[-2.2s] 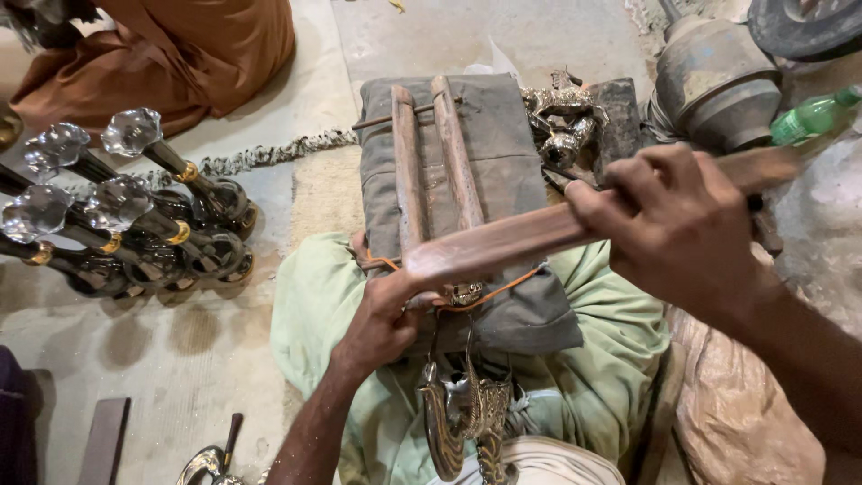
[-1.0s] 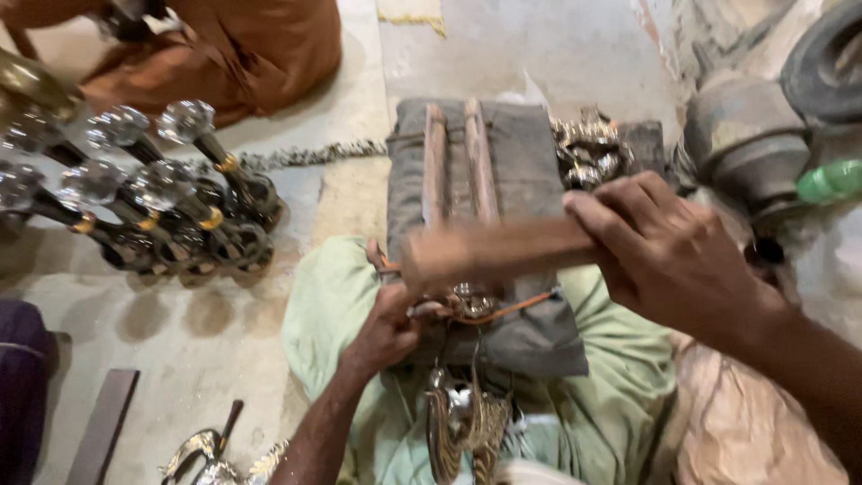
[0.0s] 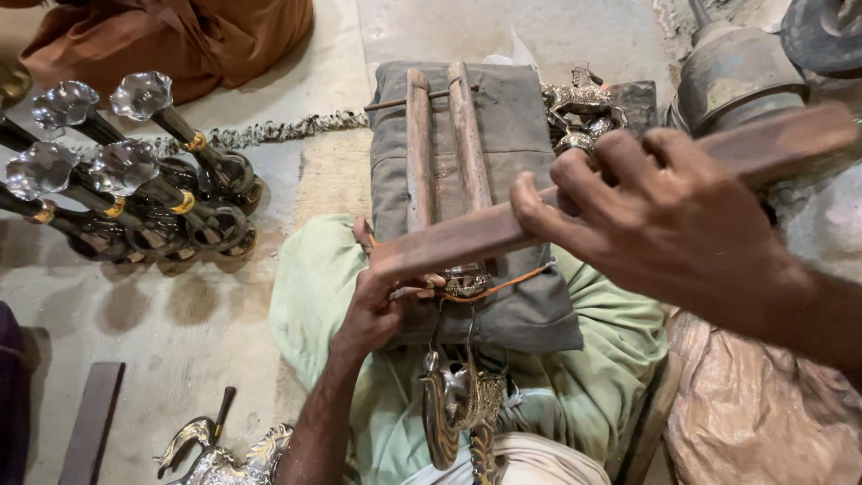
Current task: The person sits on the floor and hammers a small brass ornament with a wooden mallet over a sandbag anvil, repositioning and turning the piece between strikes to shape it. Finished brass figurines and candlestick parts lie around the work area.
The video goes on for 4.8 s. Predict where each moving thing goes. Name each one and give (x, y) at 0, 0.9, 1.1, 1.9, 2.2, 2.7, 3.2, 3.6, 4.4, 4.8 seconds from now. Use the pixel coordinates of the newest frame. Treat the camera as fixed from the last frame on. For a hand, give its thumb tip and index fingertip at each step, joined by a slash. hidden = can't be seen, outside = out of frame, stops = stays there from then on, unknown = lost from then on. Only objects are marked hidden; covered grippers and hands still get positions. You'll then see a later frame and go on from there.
wooden mallet stick: (613, 193) (585, 216) (570, 293) (589, 297) (585, 300) (668, 150) (592, 202) (606, 186) (585, 193) (607, 167)
small metal chisel: (404, 291) (330, 344) (440, 440) (403, 291) (431, 262) (451, 259) (432, 268) (418, 275) (452, 234) (469, 213)
brass horse figurine on a ball: (465, 387) (465, 387) (465, 387) (497, 391) (493, 377) stops
orange cord: (466, 299) (466, 299) (466, 299) (451, 239) (381, 195) stops
left hand: (401, 297)/(425, 259) (340, 345)/(343, 332) (475, 444)/(452, 424) (437, 311)/(417, 285) (433, 283)/(438, 247) (415, 287)/(449, 237) (418, 281)/(438, 256) (412, 279)/(435, 247) (400, 295)/(427, 283) (450, 242)/(472, 194)
right hand: (569, 206)/(535, 174) (603, 272)/(610, 227) (577, 287)/(583, 249) (545, 251)/(544, 231) (566, 296)/(566, 252) (633, 225)/(631, 196) (639, 214)/(615, 168) (655, 187)/(625, 154) (634, 185)/(604, 153) (623, 210)/(639, 153)

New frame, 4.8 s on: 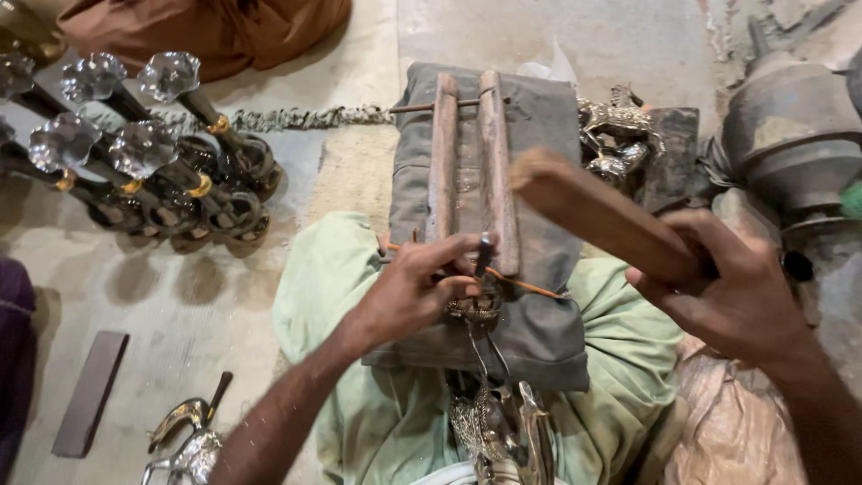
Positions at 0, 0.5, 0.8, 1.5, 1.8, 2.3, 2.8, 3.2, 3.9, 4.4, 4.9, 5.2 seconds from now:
wooden mallet stick: (626, 232) (699, 190) (623, 220) (646, 260) (666, 227) (534, 158) (532, 173) (510, 140) (581, 221) (619, 260) (605, 215) (609, 235)
small metal chisel: (482, 259) (483, 273) (471, 273) (469, 290) (439, 262) (411, 269) (415, 274) (415, 271) (423, 289) (437, 272) (441, 274) (444, 276)
left hand: (461, 283)/(487, 241) (448, 286)/(492, 255) (436, 286)/(474, 251) (438, 311)/(478, 282) (441, 285)/(450, 252) (436, 286)/(422, 261) (431, 289)/(418, 256) (431, 292)/(417, 262) (417, 301)/(429, 272) (434, 293)/(439, 258) stops
right hand: (637, 278)/(661, 224) (655, 248)/(687, 210) (656, 225)/(661, 170) (679, 257)/(692, 219) (695, 230)/(705, 196) (580, 155)/(567, 125) (575, 183)/(571, 138) (563, 168)/(565, 130) (630, 232)/(617, 188) (669, 272)/(659, 215) (658, 240)/(644, 193) (668, 267)/(654, 195)

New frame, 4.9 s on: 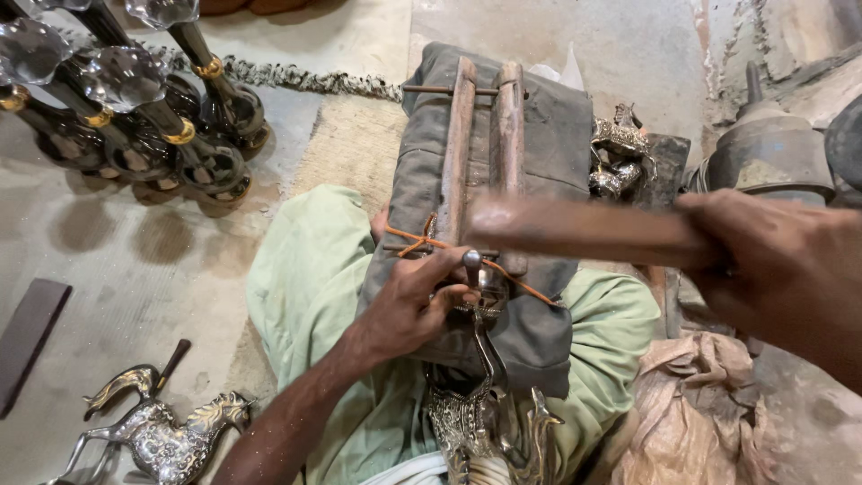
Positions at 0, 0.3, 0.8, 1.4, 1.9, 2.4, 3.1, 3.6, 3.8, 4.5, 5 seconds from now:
wooden mallet stick: (633, 236) (633, 255) (649, 257) (634, 254) (616, 254) (572, 293) (590, 282) (607, 301) (669, 289) (700, 239) (635, 313)
small metal chisel: (471, 269) (474, 273) (478, 274) (482, 271) (457, 239) (495, 265) (444, 267) (548, 291) (552, 290) (525, 281) (535, 305)
orange cord: (485, 263) (485, 263) (485, 263) (485, 263) (485, 263) (501, 294) (477, 313) (479, 321) stops
left hand: (461, 288)/(476, 256) (461, 289)/(478, 258) (452, 291)/(484, 262) (441, 284)/(489, 256) (458, 263)/(462, 230) (467, 293)/(493, 258) (458, 307)/(458, 264) (504, 305)/(566, 275) (513, 306)/(572, 275) (476, 294)/(530, 255) (497, 317)/(561, 293)
right hand: (681, 266)/(677, 221) (686, 292)/(686, 225) (693, 294)/(698, 238) (680, 302)/(685, 247) (645, 298)/(648, 256) (542, 360)/(529, 307) (555, 346)/(558, 308) (611, 349)/(639, 305) (634, 332)/(666, 308) (685, 289)/(703, 251) (648, 319)/(675, 302)

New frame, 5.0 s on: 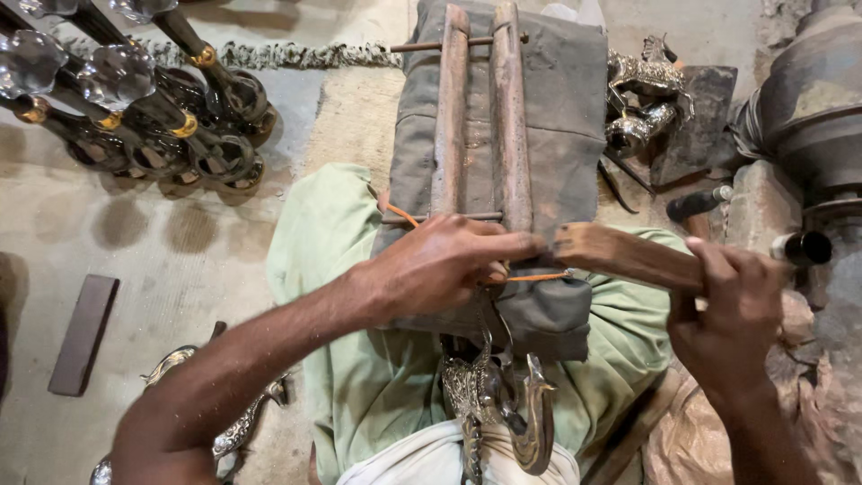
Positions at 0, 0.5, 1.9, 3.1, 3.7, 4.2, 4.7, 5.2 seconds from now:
wooden mallet stick: (653, 263) (661, 266) (596, 95) (653, 241) (654, 249) (711, 259) (617, 329) (725, 152)
small metal chisel: (528, 259) (505, 249) (449, 238) (557, 247) (537, 239) (530, 259) (553, 294) (474, 243)
left hand: (490, 274)/(554, 244) (474, 260)/(518, 226) (452, 255)/(446, 217) (517, 270)/(570, 227) (482, 263)/(544, 214) (498, 281)/(557, 242) (509, 290)/(560, 291) (456, 265)/(470, 217)
right hand: (670, 269)/(698, 247) (672, 273)/(697, 250) (663, 165)/(656, 94) (632, 303)/(673, 259) (688, 288)/(706, 246) (655, 311)/(682, 276) (602, 336)/(640, 317) (673, 225)/(701, 192)

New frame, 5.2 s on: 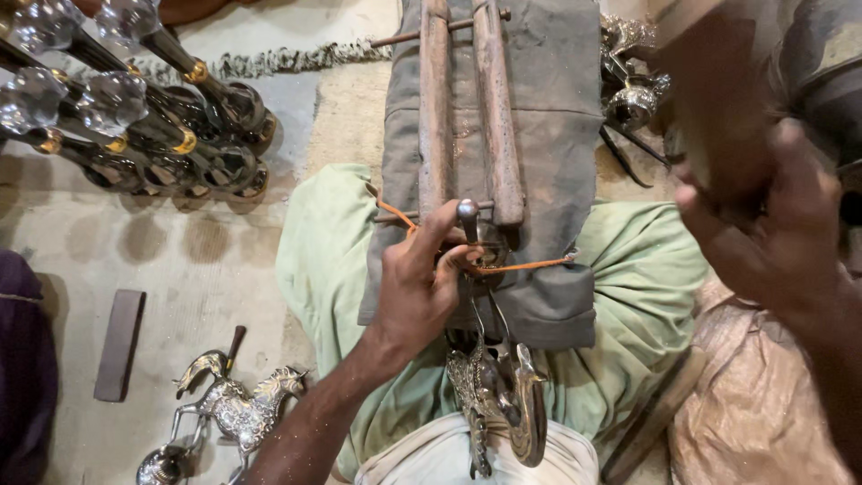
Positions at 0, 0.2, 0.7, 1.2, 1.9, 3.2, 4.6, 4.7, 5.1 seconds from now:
wooden mallet stick: (727, 108) (622, 134) (614, 151) (620, 157) (635, 195) (683, 246) (710, 177) (666, 219) (664, 228)
small metal chisel: (470, 226) (462, 228) (460, 241) (461, 243) (458, 253) (511, 246) (483, 245) (478, 249) (486, 251)
left hand: (455, 250)/(463, 200) (462, 249)/(457, 207) (459, 256)/(455, 221) (461, 255)/(455, 213) (435, 273)/(457, 220) (455, 260)/(529, 237) (433, 272)/(481, 223) (430, 269)/(482, 222) (438, 262)/(500, 221)
right hand: (677, 191)/(704, 154) (709, 169)/(693, 101) (710, 152)/(687, 93) (700, 161)/(686, 104) (716, 191)/(706, 141) (713, 282)/(744, 241) (739, 222)/(768, 177) (765, 228)/(755, 188) (755, 239)/(756, 190)

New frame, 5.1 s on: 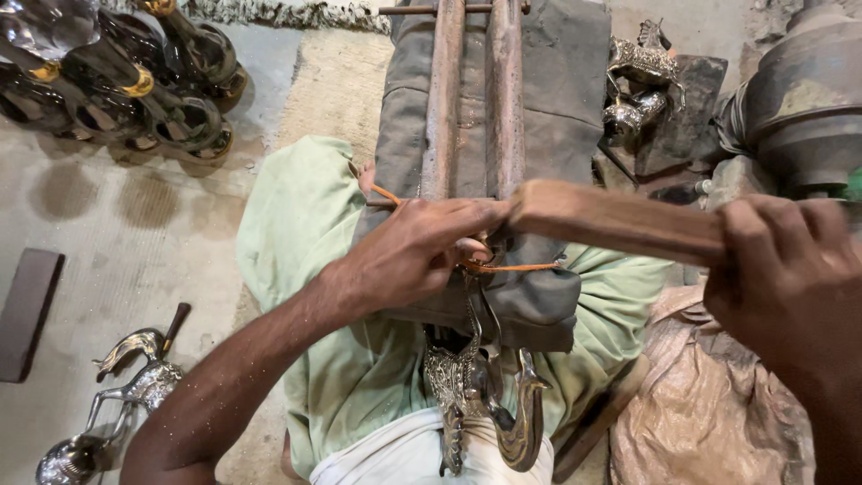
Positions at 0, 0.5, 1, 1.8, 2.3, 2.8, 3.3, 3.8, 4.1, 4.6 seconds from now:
wooden mallet stick: (653, 229) (681, 232) (686, 237) (651, 240) (680, 223) (740, 222) (686, 247) (723, 244) (683, 258) (682, 334)
small metal chisel: (498, 233) (518, 230) (550, 234) (545, 227) (545, 233) (550, 237) (553, 242) (553, 244) (554, 244) (513, 139)
left hand: (448, 239)/(517, 205) (466, 250)/(528, 211) (508, 252)/(566, 225) (507, 254)/(550, 210) (513, 258)/(549, 211) (509, 261)/(551, 219) (499, 265)/(556, 220) (488, 264)/(557, 224) (515, 262)/(567, 226) (491, 168)/(521, 118)
right hand: (726, 246)/(739, 203) (706, 254)/(734, 228) (643, 294)/(703, 265) (666, 263)/(699, 239) (678, 260)/(718, 238) (676, 271)/(707, 261) (672, 282)/(712, 265) (657, 288)/(694, 270) (657, 293)/(701, 281) (586, 384)/(606, 357)

